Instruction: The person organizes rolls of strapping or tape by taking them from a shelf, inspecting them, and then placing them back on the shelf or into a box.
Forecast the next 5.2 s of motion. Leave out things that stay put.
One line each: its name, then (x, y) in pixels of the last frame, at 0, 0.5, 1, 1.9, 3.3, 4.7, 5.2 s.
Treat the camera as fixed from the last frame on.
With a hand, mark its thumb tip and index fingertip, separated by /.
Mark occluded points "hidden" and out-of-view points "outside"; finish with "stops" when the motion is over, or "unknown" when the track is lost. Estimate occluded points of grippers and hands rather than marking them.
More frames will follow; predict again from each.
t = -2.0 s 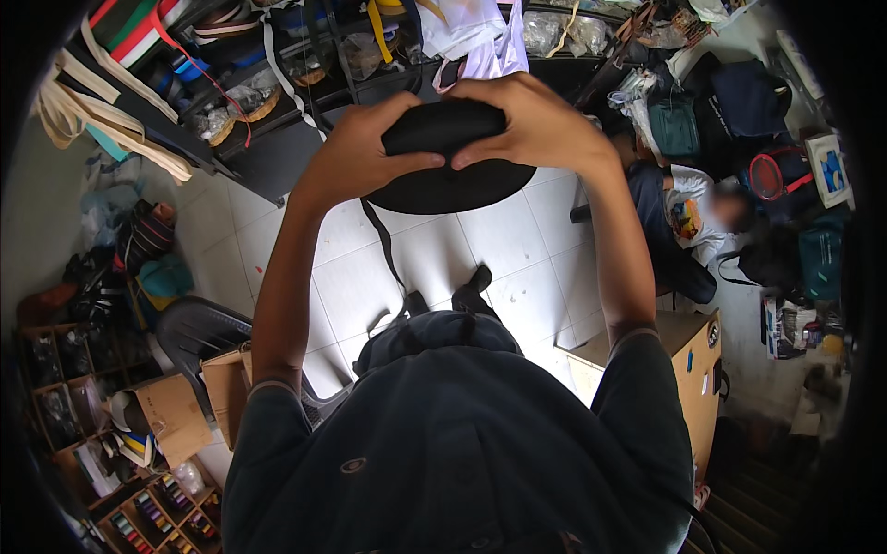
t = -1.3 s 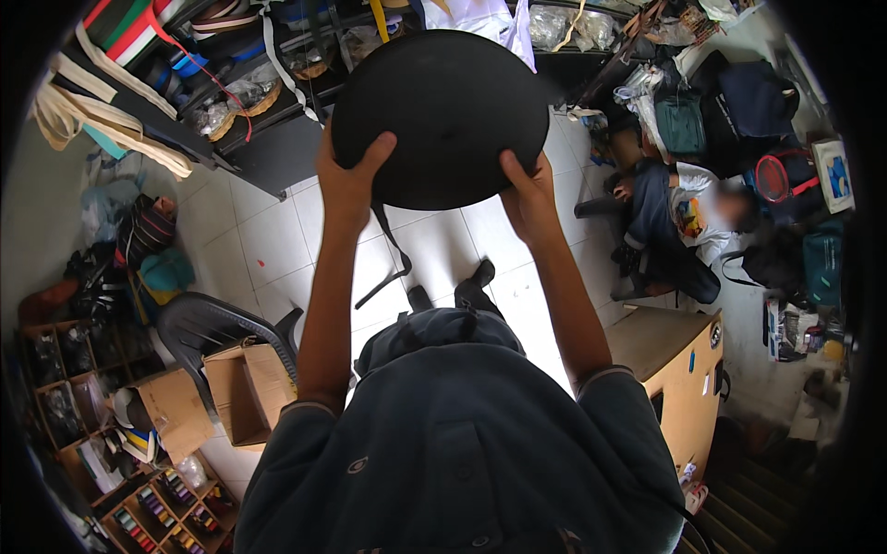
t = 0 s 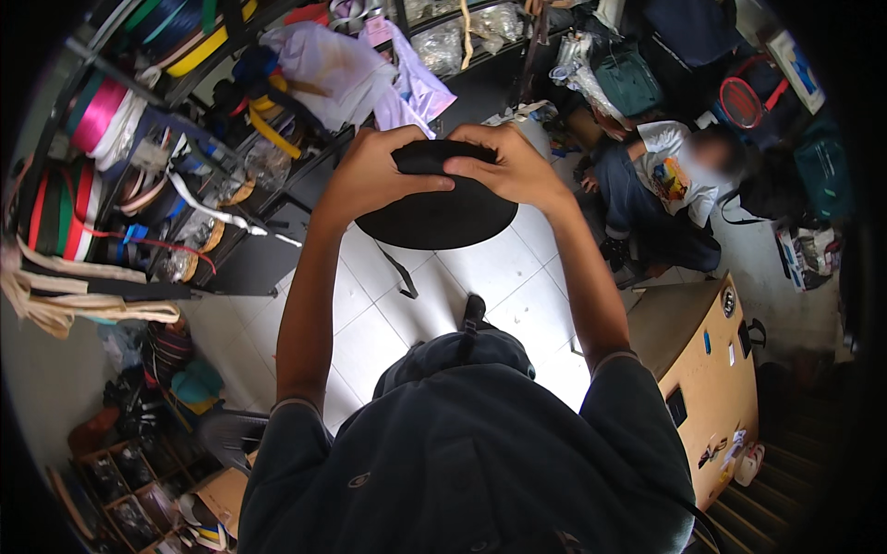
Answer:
black webbing roll: (438, 198) (525, 126) (543, 103) outside outside outside outside
left hand: (446, 184)/(425, 155) (480, 128)/(467, 115) (532, 92)/(521, 73) outside outside outside outside
right hand: (448, 167)/(450, 155) (605, 124)/(581, 122) (567, 91)/(569, 64) outside outside outside outside

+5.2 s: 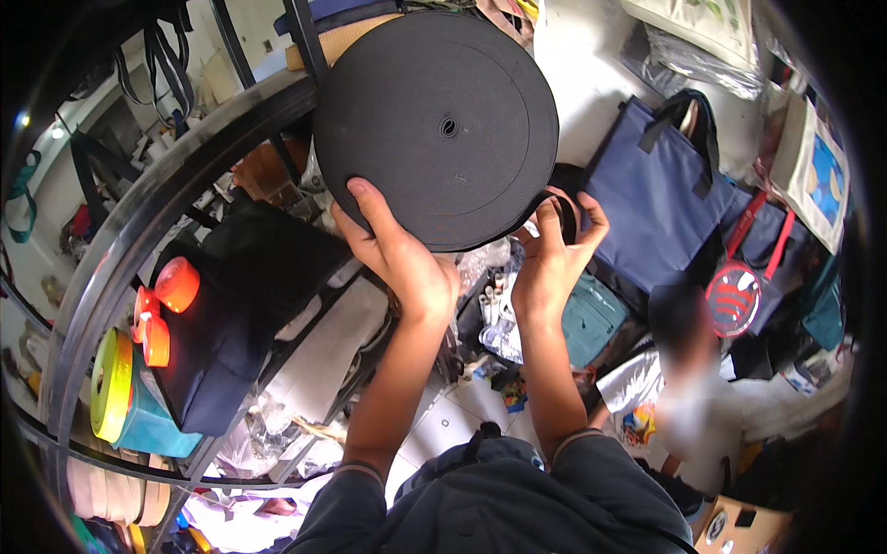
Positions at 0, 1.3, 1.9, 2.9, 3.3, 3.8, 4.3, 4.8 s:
black webbing roll: (438, 130) outside outside hidden hidden outside outside outside
left hand: (346, 186)/(350, 162) outside outside/(276, 9) outside outside outside/(289, 7) outside/(278, 3) outside/(287, 18)
right hand: (542, 204)/(577, 197) outside outside outside outside outside outside outside

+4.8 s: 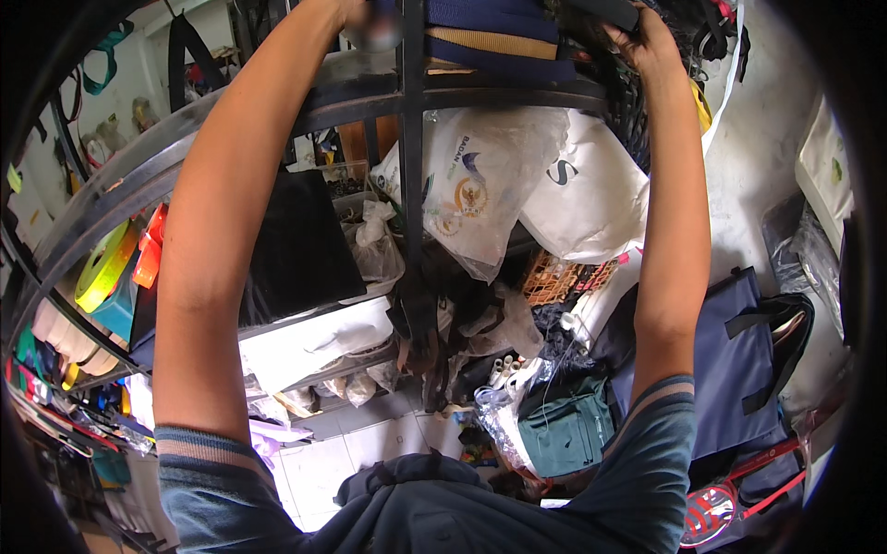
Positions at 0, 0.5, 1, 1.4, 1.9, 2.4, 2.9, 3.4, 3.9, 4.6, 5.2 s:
black webbing roll: (589, 10) (560, 7) outside outside outside (536, 4) (598, 22) (592, 14) outside outside (513, 6)
navy blue webbing roll: (464, 12) (447, 7) outside (203, 36) (104, 152) (136, 149) (115, 158) (99, 169) stops
black webbing roll: (479, 19) (479, 19) (479, 19) (479, 19) (479, 19) (479, 19) (479, 19) (479, 19) (479, 19) (449, 12) (326, 8)
left hand: outside outside outside (144, 29)/(159, 34) (70, 138)/(81, 145) (236, 49)/(241, 39) (115, 55)/(119, 55) outside outside outside outside
right hand: (626, 2)/outside outside outside outside outside (619, 3)/outside (676, 28)/(659, 12) (656, 18)/(642, 5) outside outside outside

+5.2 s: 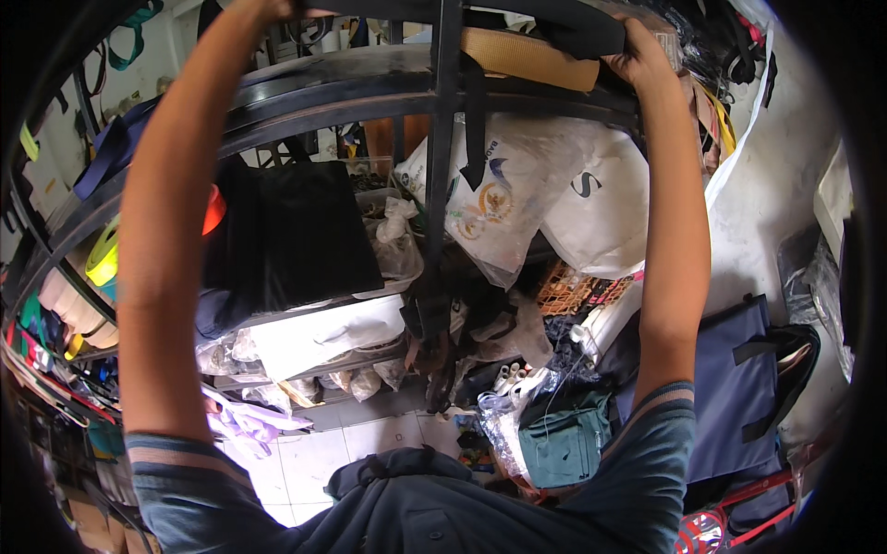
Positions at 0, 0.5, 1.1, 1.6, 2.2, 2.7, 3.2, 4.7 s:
black webbing roll: (547, 19) (525, 28) (515, 33) (515, 33) (515, 33) (515, 33) (515, 33) (504, 29)
black webbing roll: (367, 7) (109, 29) (142, 55) (45, 167) hidden hidden (71, 157) (123, 120)
left hand: outside (97, 29)/(109, 28) (87, 69)/(104, 65) unknown
right hand: (606, 16)/(592, 14) (585, 21)/(571, 26) (607, 8)/(610, 11) (624, 42)/(616, 37) (258, 185)/(239, 169) (102, 159)/(108, 145) (303, 72)/(298, 90) (536, 60)/(528, 21)

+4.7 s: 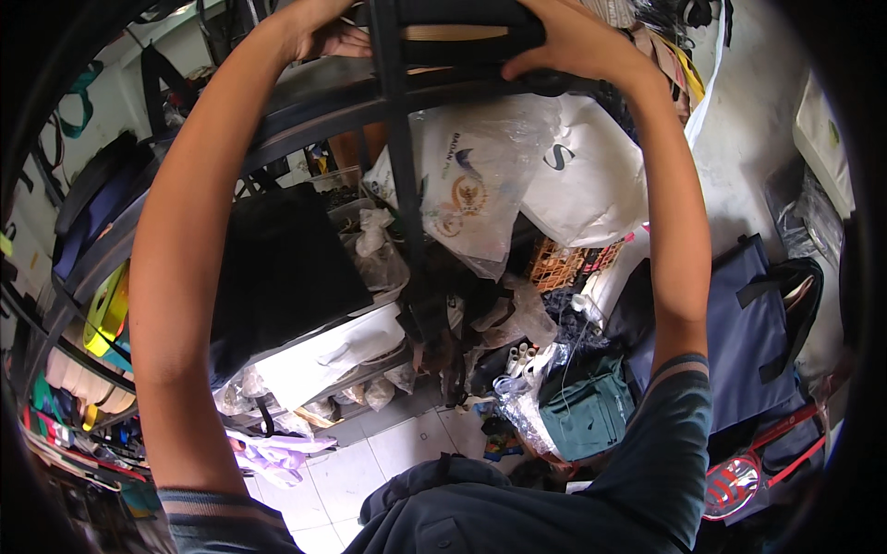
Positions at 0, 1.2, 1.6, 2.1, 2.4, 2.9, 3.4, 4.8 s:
black webbing roll: (460, 11) (542, 11) outside outside outside hidden (745, 247) (301, 490)
left hand: outside/(375, 22) outside (385, 11)/(402, 2) (383, 18)/(380, 28) outside (432, 5)/(446, 7) outside (285, 500)/(285, 474)
right hand: (499, 39)/outside (600, 42)/(613, 1) outside outside outside unknown

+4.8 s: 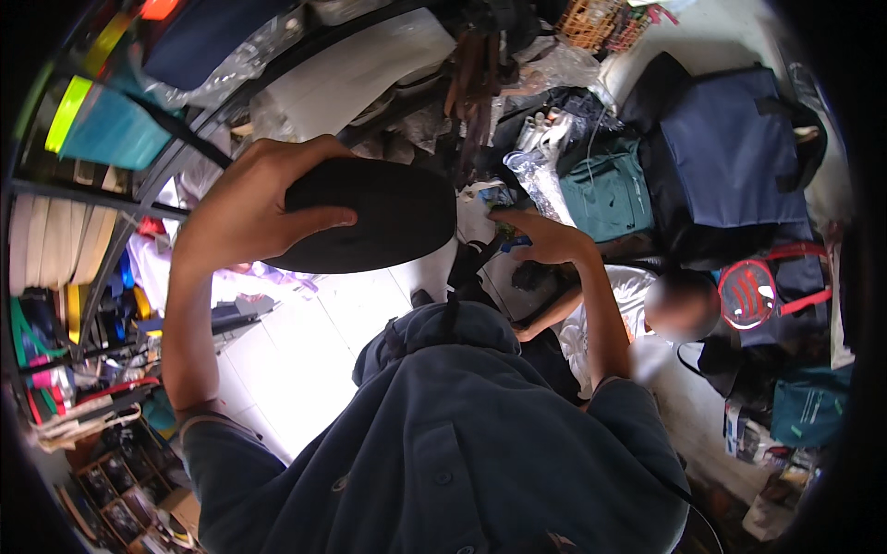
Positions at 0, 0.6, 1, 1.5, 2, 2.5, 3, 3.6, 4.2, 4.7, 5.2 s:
black webbing roll: (360, 215) (283, 223) (276, 209) (293, 173) (388, 233) (365, 170) (394, 223) (366, 187) (390, 261) (394, 282) (340, 189)
left hand: (351, 215)/(353, 164) (221, 238)/(200, 196) (186, 274)/(174, 234) (200, 280)/(195, 232) (392, 221)/(375, 173) (268, 203)/(278, 183) (399, 231)/(379, 173) (274, 179)/(282, 172) (374, 210)/(375, 198) (378, 237)/(369, 224) (239, 195)/(253, 182)
right hand: (505, 249)/(483, 205) (411, 202)/(394, 176) (400, 211)/(420, 166) (372, 241)/(411, 162) (408, 221)/(410, 157) (457, 180)/(462, 159) (414, 223)/(415, 186) (419, 173)/(439, 151) (390, 243)/(400, 201) (411, 245)/(419, 228) (412, 183)/(426, 166)

